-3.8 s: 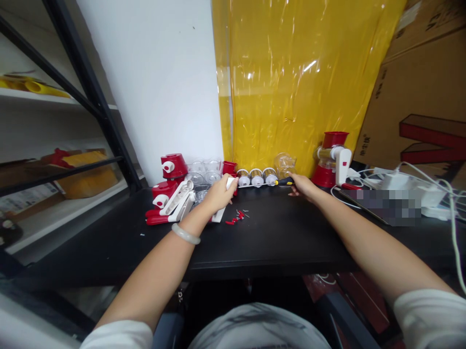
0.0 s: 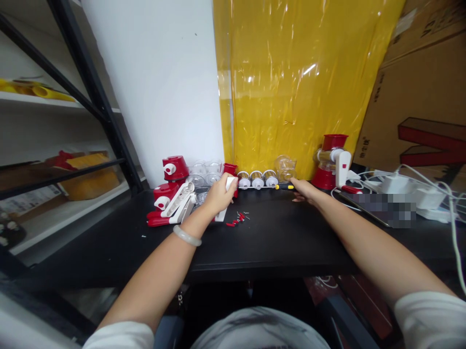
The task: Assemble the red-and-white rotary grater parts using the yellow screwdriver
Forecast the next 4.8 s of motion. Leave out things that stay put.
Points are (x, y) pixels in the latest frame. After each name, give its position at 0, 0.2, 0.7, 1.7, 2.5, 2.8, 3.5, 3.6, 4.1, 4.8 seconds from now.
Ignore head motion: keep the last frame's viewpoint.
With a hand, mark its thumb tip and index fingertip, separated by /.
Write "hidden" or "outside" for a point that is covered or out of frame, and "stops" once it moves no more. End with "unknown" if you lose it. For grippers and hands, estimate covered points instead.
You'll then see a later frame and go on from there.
left hand: (237, 180)/(236, 182) (237, 180)/(236, 181) (237, 180)/(236, 183) (241, 183)/(238, 187) (242, 185)/(239, 190) (245, 189)/(239, 194) (239, 181)/(237, 183) stops

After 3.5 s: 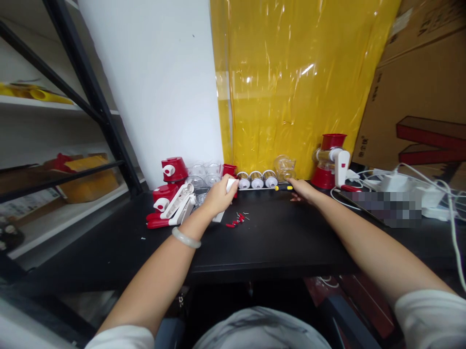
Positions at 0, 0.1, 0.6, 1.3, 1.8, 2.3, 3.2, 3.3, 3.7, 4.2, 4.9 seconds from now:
yellow and black screwdriver: (277, 188) (276, 186) (277, 180) (278, 181) (278, 182) (278, 181) stops
left hand: (238, 182)/(236, 184) (237, 181)/(235, 183) (235, 180)/(233, 182) (235, 180)/(233, 183) (235, 180)/(234, 182) (235, 179)/(234, 182) (233, 178)/(233, 181) (233, 178)/(232, 180) (233, 178)/(232, 179) (229, 175)/(227, 182) (230, 176)/(230, 179)
right hand: (287, 179)/(287, 186) (289, 179)/(287, 183) (293, 172)/(293, 177) stops

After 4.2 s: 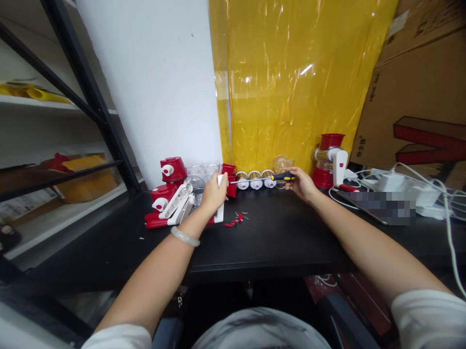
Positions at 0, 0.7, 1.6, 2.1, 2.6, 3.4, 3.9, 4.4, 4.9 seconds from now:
right hand: (289, 172)/(289, 170) (288, 169)/(289, 173) (289, 173)/(284, 172) (289, 167)/(288, 175) (290, 170)/(285, 178) (287, 172)/(285, 174) (288, 168)/(286, 175) (289, 173)/(286, 172) (284, 164)/(284, 165)

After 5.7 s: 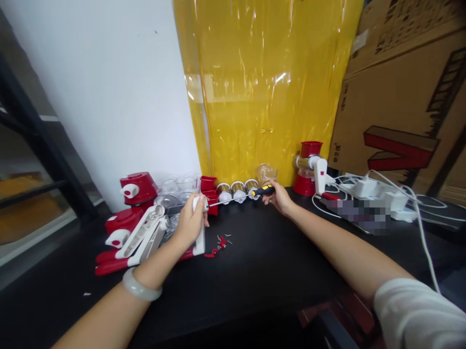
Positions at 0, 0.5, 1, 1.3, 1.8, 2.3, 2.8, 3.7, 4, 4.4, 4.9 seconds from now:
yellow and black screwdriver: (252, 194) (251, 196) (262, 194) (261, 197) (257, 194) (257, 205) (272, 206) stops
white crank handle with red grip: (199, 230) (193, 227) (181, 223) (186, 231) (190, 226) (202, 243) (194, 252) (185, 256) (187, 252) stops
clear plastic grater housing: (267, 177) (267, 177) (267, 177) (267, 177) (267, 177) (267, 177) (267, 177) (268, 179) (278, 173) (255, 203) (241, 212)
left hand: (204, 197)/(207, 205) (203, 199)/(204, 204) (190, 191)/(207, 208) (193, 195)/(211, 210) (196, 193)/(211, 212) (218, 209)/(214, 219) (214, 219)/(204, 226) (210, 221)/(200, 231) (200, 208)/(192, 215) (186, 220)/(182, 212) (190, 228)/(185, 212)
right hand: (268, 180)/(264, 188) (268, 185)/(267, 193) (281, 183)/(281, 187) (280, 188)/(279, 191) (277, 184)/(278, 189) (273, 203)/(273, 196) (290, 206)/(285, 202) (264, 178)/(267, 164) (267, 168)/(275, 152) (241, 190)/(250, 175) (226, 196)/(238, 184)

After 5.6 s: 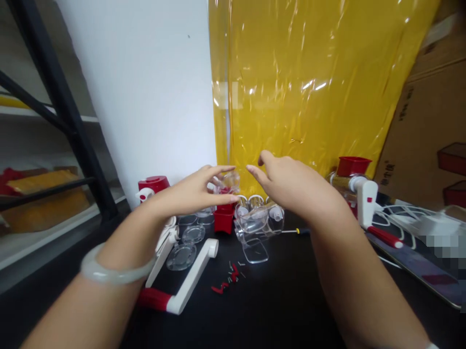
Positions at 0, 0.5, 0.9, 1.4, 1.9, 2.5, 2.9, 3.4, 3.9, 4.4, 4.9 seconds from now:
small clear plastic lid: (226, 182) (235, 194) (241, 203) (243, 207) (247, 211) (248, 213) (247, 213) (247, 211) (244, 210) stops
right hand: (245, 174)/(255, 169) (245, 206)/(234, 160) (242, 206)/(232, 176) (255, 222)/(248, 192) (256, 230)/(250, 204) (256, 229)/(249, 205) (253, 229)/(237, 203) (249, 229)/(237, 211) (241, 225)/(240, 207) (235, 223)/(238, 207) (236, 225)/(239, 207)

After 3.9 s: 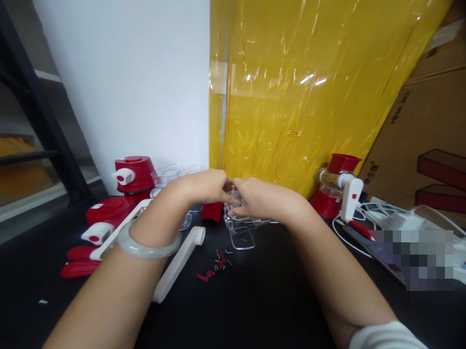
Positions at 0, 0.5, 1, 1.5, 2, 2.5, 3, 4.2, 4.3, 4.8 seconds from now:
yellow and black screwdriver: (282, 223) (282, 223) (282, 223) (282, 223) (285, 223) (291, 221) (313, 214) (287, 225) stops
small clear plastic lid: (234, 199) (232, 198) (232, 198) (238, 198) (245, 199) stops
right hand: (232, 214)/(231, 195) (226, 211)/(229, 195) (226, 213)/(230, 195) (287, 186)/(285, 185) (294, 226)/(293, 220) (303, 225)/(300, 220) (330, 193)/(335, 199) (301, 202)/(306, 210) stops

